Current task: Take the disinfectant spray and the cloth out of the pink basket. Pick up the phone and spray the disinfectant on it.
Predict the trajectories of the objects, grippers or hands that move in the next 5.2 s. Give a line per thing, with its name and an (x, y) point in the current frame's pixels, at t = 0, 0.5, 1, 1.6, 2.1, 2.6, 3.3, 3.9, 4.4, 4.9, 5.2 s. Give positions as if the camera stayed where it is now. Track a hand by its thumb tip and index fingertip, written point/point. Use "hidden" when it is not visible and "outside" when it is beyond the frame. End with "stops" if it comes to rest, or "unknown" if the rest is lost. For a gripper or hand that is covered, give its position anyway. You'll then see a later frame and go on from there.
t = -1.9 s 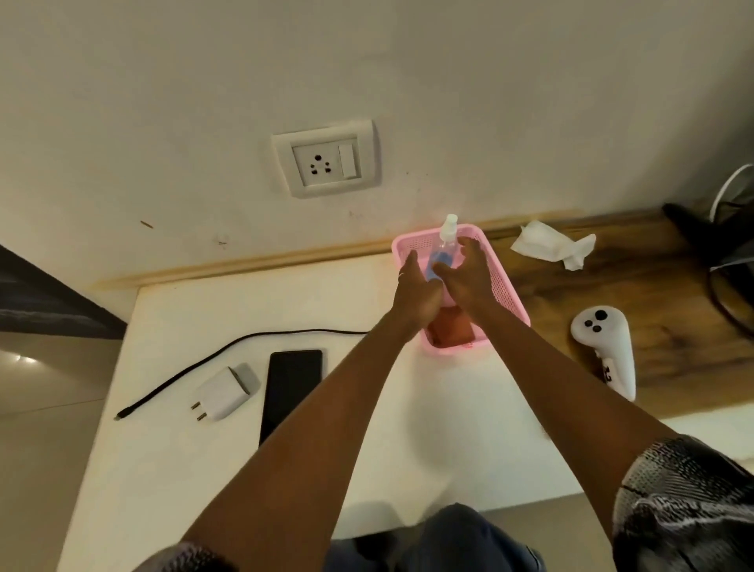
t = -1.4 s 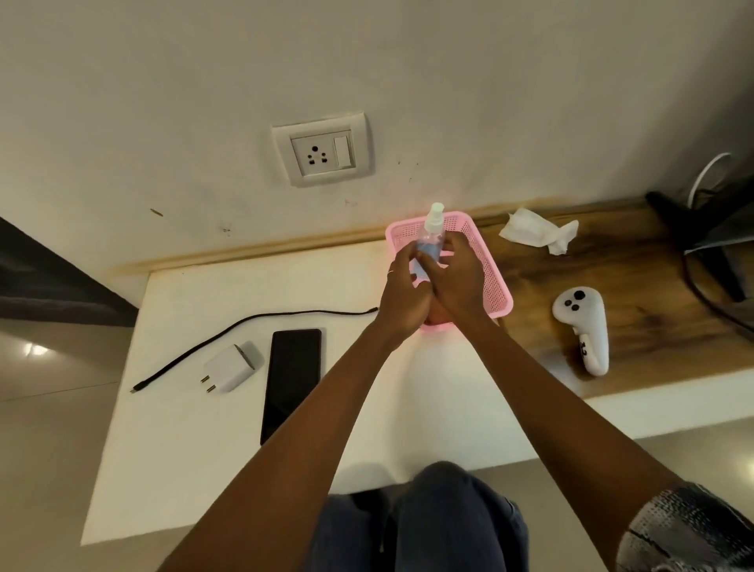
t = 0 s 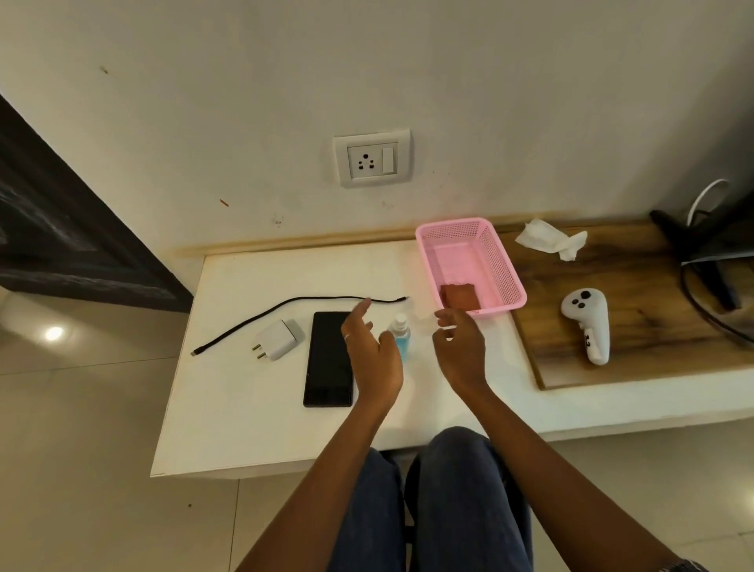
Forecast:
orange-brown cloth: (459, 297) (462, 300) (468, 303) (468, 318) (441, 390) (434, 393) (424, 397) stops
black smartphone: (330, 359) (330, 359) (330, 359) (330, 359) (330, 359) (330, 359) (336, 365) (337, 361) (345, 367) (341, 372) (333, 377)
left hand: (382, 330)/(371, 298) (454, 274)/(458, 272) (470, 282)/(485, 290) (464, 316)/(469, 299) (428, 381)/(434, 377) (369, 357)/(378, 349) (313, 373)/(317, 372) (297, 342)/(356, 350) (302, 347)/(362, 351) (333, 361)/(362, 362) (324, 364)/(351, 363)
right hand: (436, 326)/(437, 312) (452, 297)/(466, 287) (466, 285)/(471, 285) (461, 305)/(462, 299) (435, 375)/(429, 372) (401, 368)/(404, 375) (349, 379)/(354, 373) (358, 382)/(358, 368) (393, 370)/(388, 373) (382, 340)/(399, 314) (402, 310)/(406, 305)

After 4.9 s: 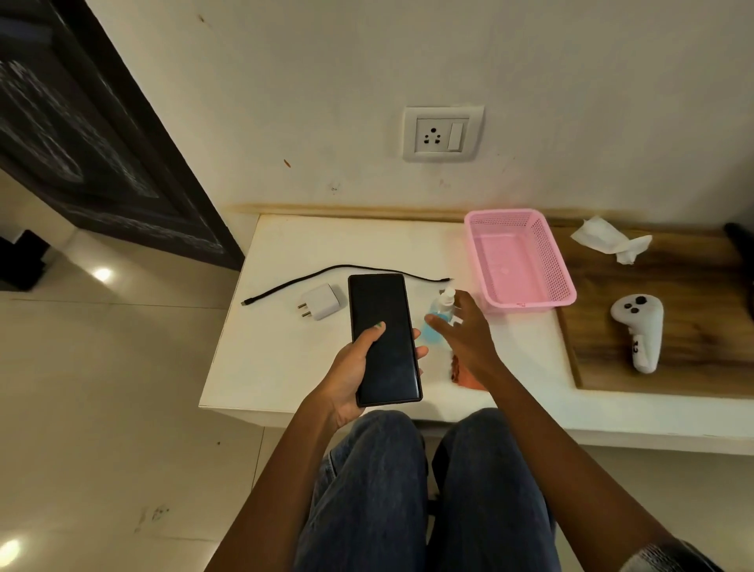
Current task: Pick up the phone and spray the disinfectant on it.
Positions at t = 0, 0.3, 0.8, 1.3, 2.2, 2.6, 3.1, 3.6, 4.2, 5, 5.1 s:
clear spray bottle with blue liquid: (438, 316) (450, 317) (483, 385) (479, 412) (475, 422) (466, 409) (474, 410) (475, 420) (496, 428) (468, 431) (458, 459)
black smartphone: (384, 339) (376, 342) (378, 351) (385, 352) stops
left hand: (380, 326)/(408, 331) (373, 327)/(397, 330) (376, 339)/(404, 348) (383, 344)/(409, 352) (386, 350)/(410, 356) (386, 352)/(406, 360) (382, 350)/(409, 358) (387, 351)/(416, 363) (387, 348)/(415, 357) (390, 347)/(410, 364) (391, 346)/(414, 368)
right hand: (426, 314)/(445, 293) (454, 286)/(457, 283) (487, 304)/(471, 305) (488, 310)/(475, 296) (474, 312)/(475, 296) (497, 315)/(459, 333) (501, 313)/(484, 312) (506, 312)/(489, 318) (519, 306)/(505, 327) (472, 341)/(445, 309) (444, 349)/(435, 301)

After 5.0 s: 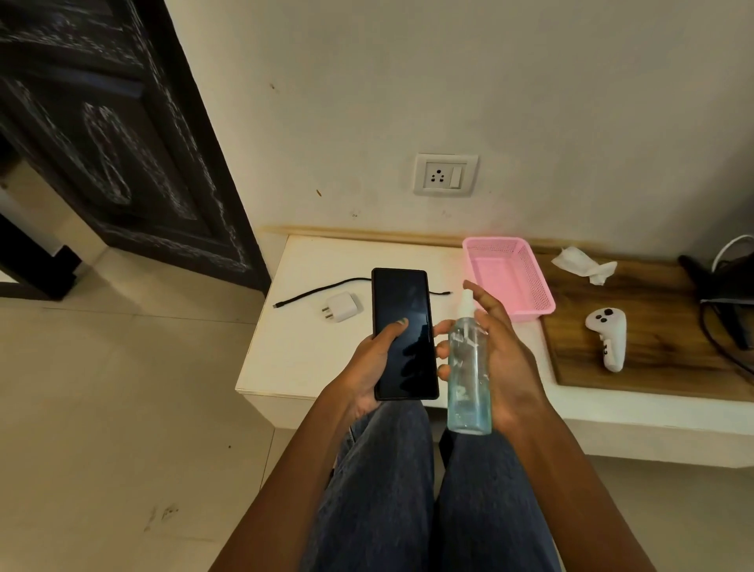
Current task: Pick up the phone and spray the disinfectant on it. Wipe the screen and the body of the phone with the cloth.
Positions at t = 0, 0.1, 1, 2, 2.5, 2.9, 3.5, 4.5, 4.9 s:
clear spray bottle with blue liquid: (469, 368) (463, 378) (439, 394) (452, 323) (438, 329) (426, 372) (486, 338) (452, 320) (450, 323)
black smartphone: (404, 334) (405, 334) (400, 332) (411, 334) (409, 336) (403, 338) (391, 340) (380, 336) (387, 342)
left hand: (410, 321)/(423, 340) (411, 319)/(426, 342) (369, 296)/(434, 334) (372, 299)/(427, 318) (374, 300)/(431, 319) (367, 305)/(422, 333) (350, 306)/(414, 324) (343, 306)/(401, 321) (347, 310)/(409, 325)
right hand: (471, 304)/(452, 287) (453, 302)/(446, 278) (391, 338)/(398, 306) (445, 320)/(437, 263) (438, 330)/(425, 275) (415, 371)/(407, 322) (473, 306)/(497, 268) (436, 323)/(455, 300) (452, 363)/(473, 352)

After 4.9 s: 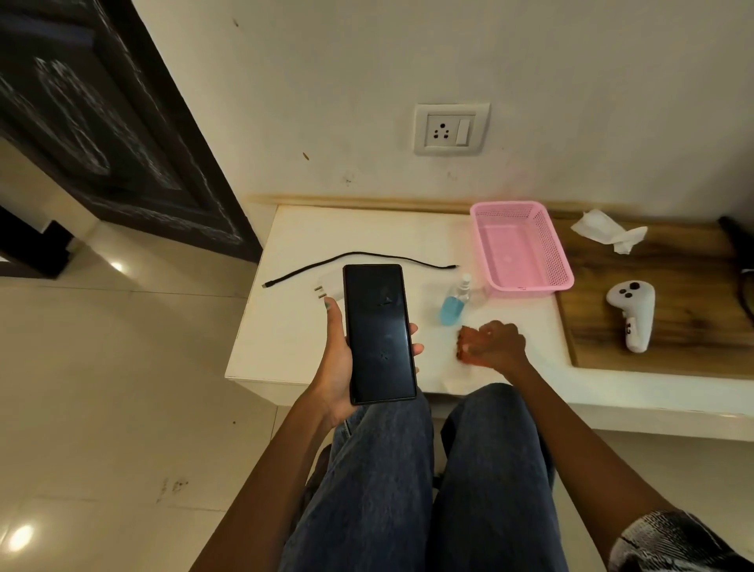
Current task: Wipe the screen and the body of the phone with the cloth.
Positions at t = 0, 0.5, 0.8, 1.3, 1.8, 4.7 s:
orange-brown cloth: (474, 346) (469, 342) (495, 338) (378, 418) (408, 411) (413, 376)
black smartphone: (379, 334) (374, 343) (385, 370) (393, 398) (395, 412) (427, 413)
left hand: (332, 299)/(404, 313) (325, 310)/(400, 322) (340, 330)/(423, 347) (351, 349)/(428, 359) (360, 361)/(440, 382) (397, 368)/(456, 381)
right hand: (456, 345)/(480, 332) (457, 339)/(470, 330) (489, 310)/(502, 288) (410, 370)/(386, 342) (421, 389)/(414, 356) (427, 367)/(417, 330)

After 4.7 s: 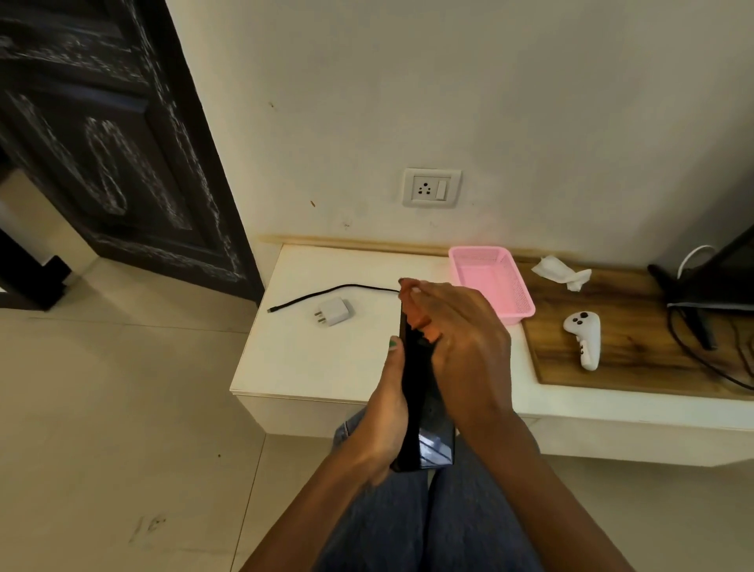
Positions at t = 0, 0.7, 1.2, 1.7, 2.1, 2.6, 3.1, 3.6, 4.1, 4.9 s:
orange-brown cloth: (417, 310) (396, 329) (382, 341) (375, 324) (378, 312) (383, 325) (380, 342) (371, 353) (361, 393) (361, 433)
black smartphone: (421, 377) (401, 368) (390, 364) (385, 363) (384, 354) (381, 356) (386, 358) (379, 352) (369, 353) (365, 357)
left hand: (397, 346)/(441, 350) (371, 337)/(402, 332) (374, 328)/(418, 334) (365, 326)/(411, 327) (365, 316)/(416, 319) (351, 320)/(406, 327) (357, 319)/(411, 333) (351, 321)/(402, 340) (333, 327)/(397, 345) unknown

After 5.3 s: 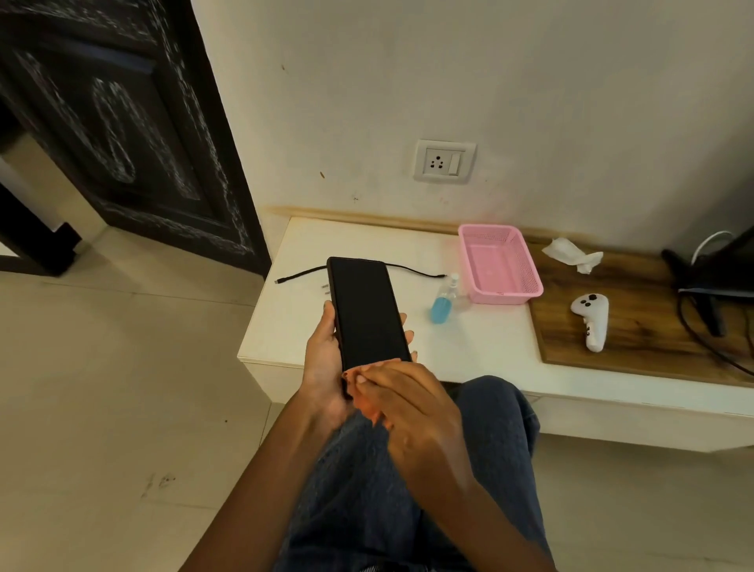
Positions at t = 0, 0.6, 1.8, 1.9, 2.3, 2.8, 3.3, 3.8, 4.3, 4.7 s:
orange-brown cloth: (369, 392) (390, 380) (404, 373) (408, 357) (402, 360) (403, 339) (414, 323) (429, 300) (409, 300) (394, 299)
black smartphone: (370, 327) (367, 324) (378, 335) (386, 334) (384, 336) (388, 334) (396, 339) (406, 351) (400, 356) hidden
left hand: (328, 301)/(390, 309) (325, 299)/(394, 302) (336, 304)/(405, 323) (345, 304)/(410, 321) (346, 304)/(405, 317) (355, 301)/(410, 313) (362, 306)/(417, 315) (384, 312)/(431, 328) (366, 332)/(335, 288) unknown
right hand: (393, 411)/(366, 382) (392, 385)/(383, 374) (408, 389)/(399, 362) (427, 383)/(407, 355) (405, 383)/(399, 351) (394, 344)/(388, 337) (425, 353)/(422, 300) (442, 323)/(434, 271) unknown

